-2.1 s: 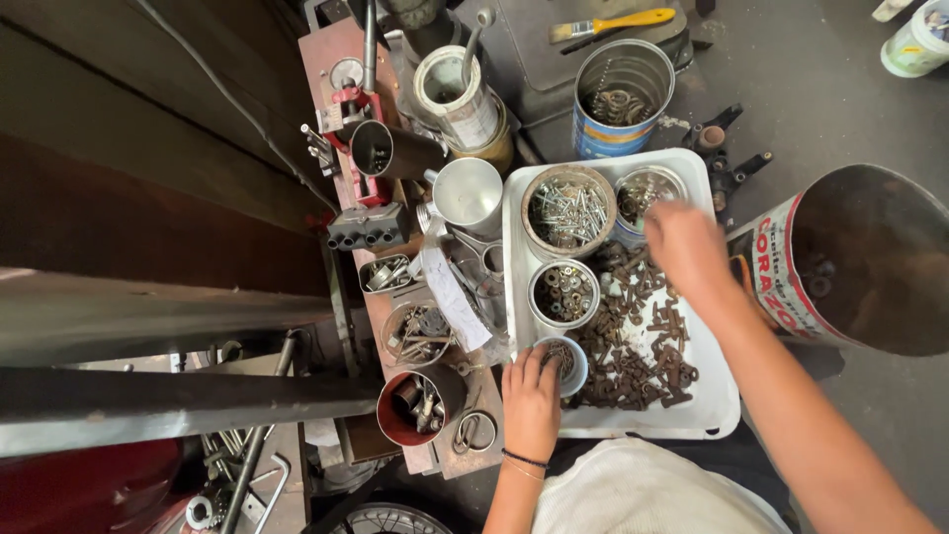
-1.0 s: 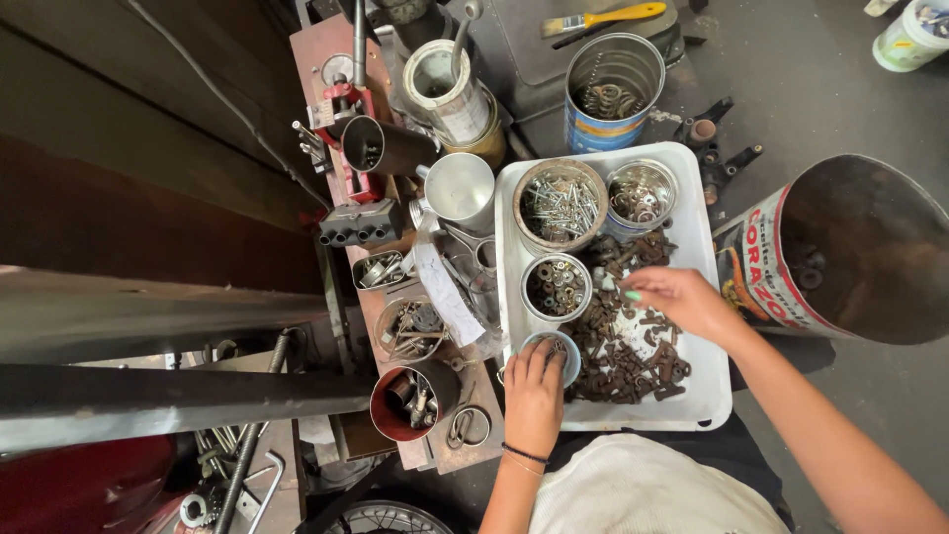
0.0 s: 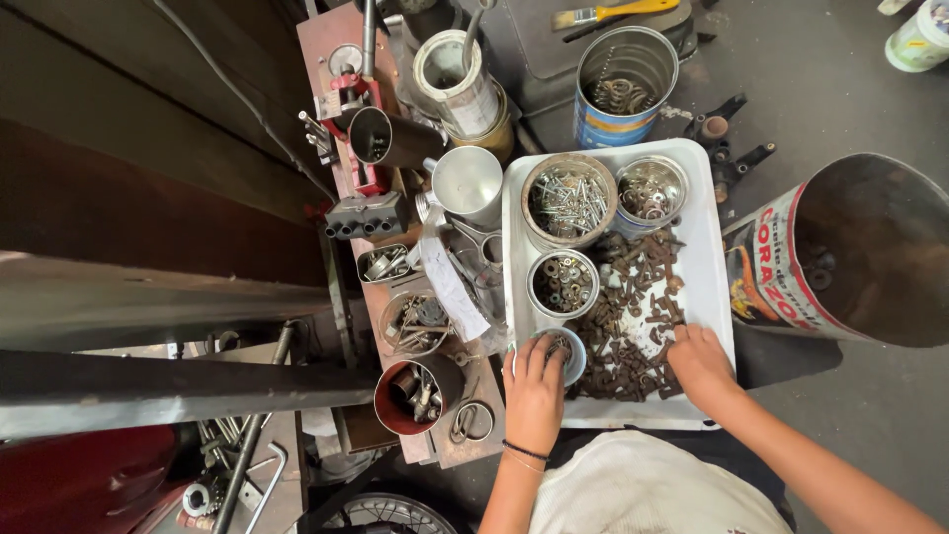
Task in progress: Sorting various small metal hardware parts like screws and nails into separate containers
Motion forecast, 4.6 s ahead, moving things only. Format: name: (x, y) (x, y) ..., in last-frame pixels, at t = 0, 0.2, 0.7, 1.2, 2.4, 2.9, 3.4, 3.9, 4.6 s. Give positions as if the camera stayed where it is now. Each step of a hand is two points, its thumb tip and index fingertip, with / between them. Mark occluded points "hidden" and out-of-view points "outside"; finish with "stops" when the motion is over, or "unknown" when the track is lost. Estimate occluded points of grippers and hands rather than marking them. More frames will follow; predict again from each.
left hand: (556, 372)/(562, 351) (555, 371)/(562, 350) (557, 371)/(563, 351) (559, 368)/(563, 349) (576, 371)/(581, 353) (568, 375)/(572, 354) (553, 365)/(554, 345) (594, 389)/(566, 342) (544, 377)/(534, 331)
right hand: (690, 362)/(683, 359) (684, 364)/(673, 360) (673, 221)/(673, 219) (637, 331)/(644, 341) (678, 356)/(656, 343) (691, 369)/(651, 362) (612, 359)/(580, 325) (626, 339)/(617, 317) (636, 348)/(598, 334)

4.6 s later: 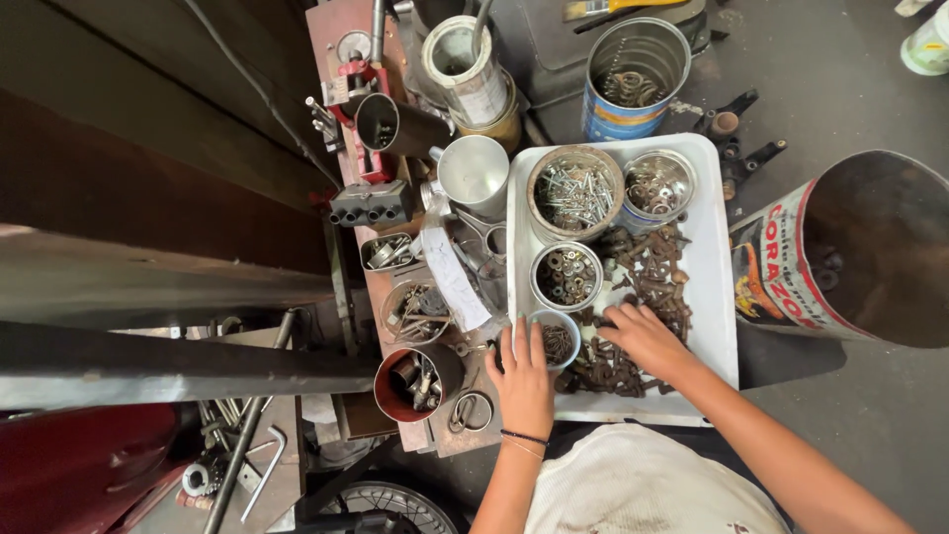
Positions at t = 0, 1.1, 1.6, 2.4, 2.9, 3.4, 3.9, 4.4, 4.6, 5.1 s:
left hand: (543, 370)/(535, 323) (554, 380)/(546, 328) (532, 372)/(535, 328) (572, 375)/(546, 319) (569, 375)/(549, 317) (578, 387)/(549, 317) (565, 377)/(543, 317) stops
right hand: (637, 344)/(598, 329) (635, 336)/(605, 327) (666, 226)/(663, 214) (620, 374)/(602, 374) (621, 369)/(611, 356) (704, 199)/(713, 172) (652, 354)/(635, 343) (627, 388)/(614, 379) (659, 368)/(645, 364) (608, 378)/(603, 356)

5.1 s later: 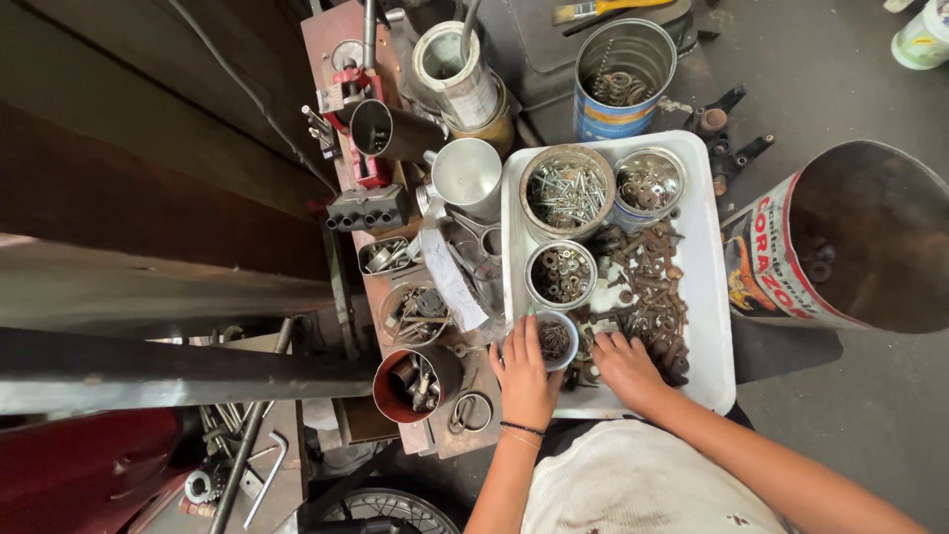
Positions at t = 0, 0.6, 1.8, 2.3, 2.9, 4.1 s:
small blue plastic cup of nails: (552, 340) (551, 338) (551, 338) (551, 338) (539, 360) (425, 398)
left hand: (560, 373)/(529, 316) (560, 372)/(529, 314) (561, 371)/(527, 315) (560, 372)/(528, 316) (553, 392)/(507, 329) (460, 426)/(362, 384)
right hand: (605, 375)/(600, 353) (595, 390)/(592, 361) (656, 228)/(664, 204) (645, 328)/(632, 321) (664, 306)/(651, 292) (609, 327)/(595, 318)

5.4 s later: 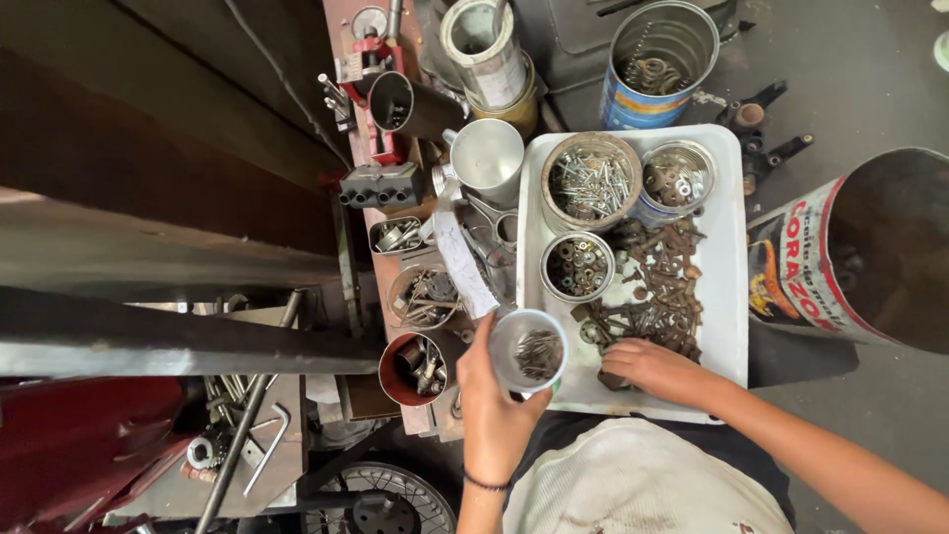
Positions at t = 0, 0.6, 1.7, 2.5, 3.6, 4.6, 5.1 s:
small blue plastic cup of nails: (528, 352) (566, 350) stops
large rusty nut: (611, 378) (639, 352) (612, 265) hidden hidden hidden hidden
rusty hex nut: (580, 313) (580, 313) (580, 313) (597, 319) (571, 282) stops
metal ring clamp: hidden hidden hidden hidden hidden (616, 344) (644, 350)
left hand: (550, 390)/(489, 317) (557, 378)/(557, 319) (627, 404)/(635, 395) (626, 394)/(634, 387) (611, 391)/(604, 382) (569, 359)/(566, 335) (648, 380)/(634, 334)
right hand: (620, 375)/(600, 371) (642, 370)/(643, 346) (615, 287)/(620, 249) (604, 329)/(593, 310) (631, 379)/(626, 374) (618, 349)/(612, 337) (643, 351)/(630, 345)

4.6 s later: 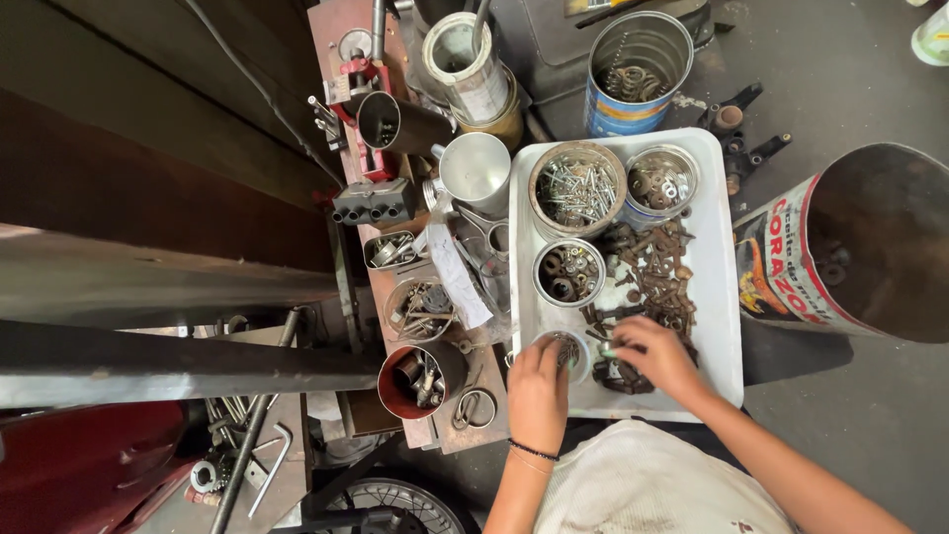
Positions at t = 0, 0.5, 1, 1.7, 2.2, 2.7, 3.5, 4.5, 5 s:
metal ring clamp: (611, 349) (636, 353) (590, 371) hidden hidden (490, 387) stops
left hand: (564, 366)/(560, 342) (640, 384)/(625, 338) (606, 381)/(588, 348) (494, 399)/(483, 379) (506, 392)/(493, 372) (573, 377)/(576, 361) (624, 370)/(636, 348) (614, 379)/(619, 371) (594, 360)/(612, 344)
right hand: (614, 354)/(608, 342) (637, 354)/(625, 349) (617, 384)/(597, 371) (620, 321)/(612, 313) (621, 359)/(609, 344) (654, 393)/(640, 389) (645, 408)/(630, 397) (674, 346)/(671, 346) (640, 369)/(647, 360)

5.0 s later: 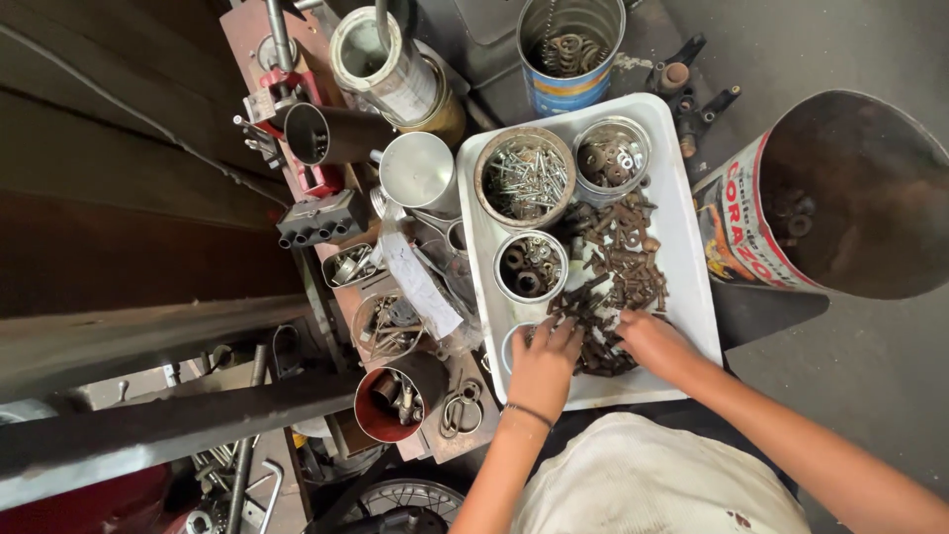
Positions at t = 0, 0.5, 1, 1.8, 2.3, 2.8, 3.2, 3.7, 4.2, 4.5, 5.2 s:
left hand: (564, 352)/(580, 332) (538, 389)/(542, 370) (531, 384)/(533, 367) (534, 390)/(538, 373) (531, 386)/(537, 366) (528, 387)/(532, 368) (506, 387)/(509, 371) (515, 387)/(519, 370) stops
right hand: (617, 345)/(623, 336) (581, 282)/(574, 254) (624, 342)/(606, 346) (658, 350)/(618, 354) (636, 323)/(625, 311) (571, 295)/(558, 275) (625, 332)/(606, 316) (635, 299)/(628, 290) (652, 270)/(645, 244) (693, 325)/(638, 315) (673, 334)/(655, 335)

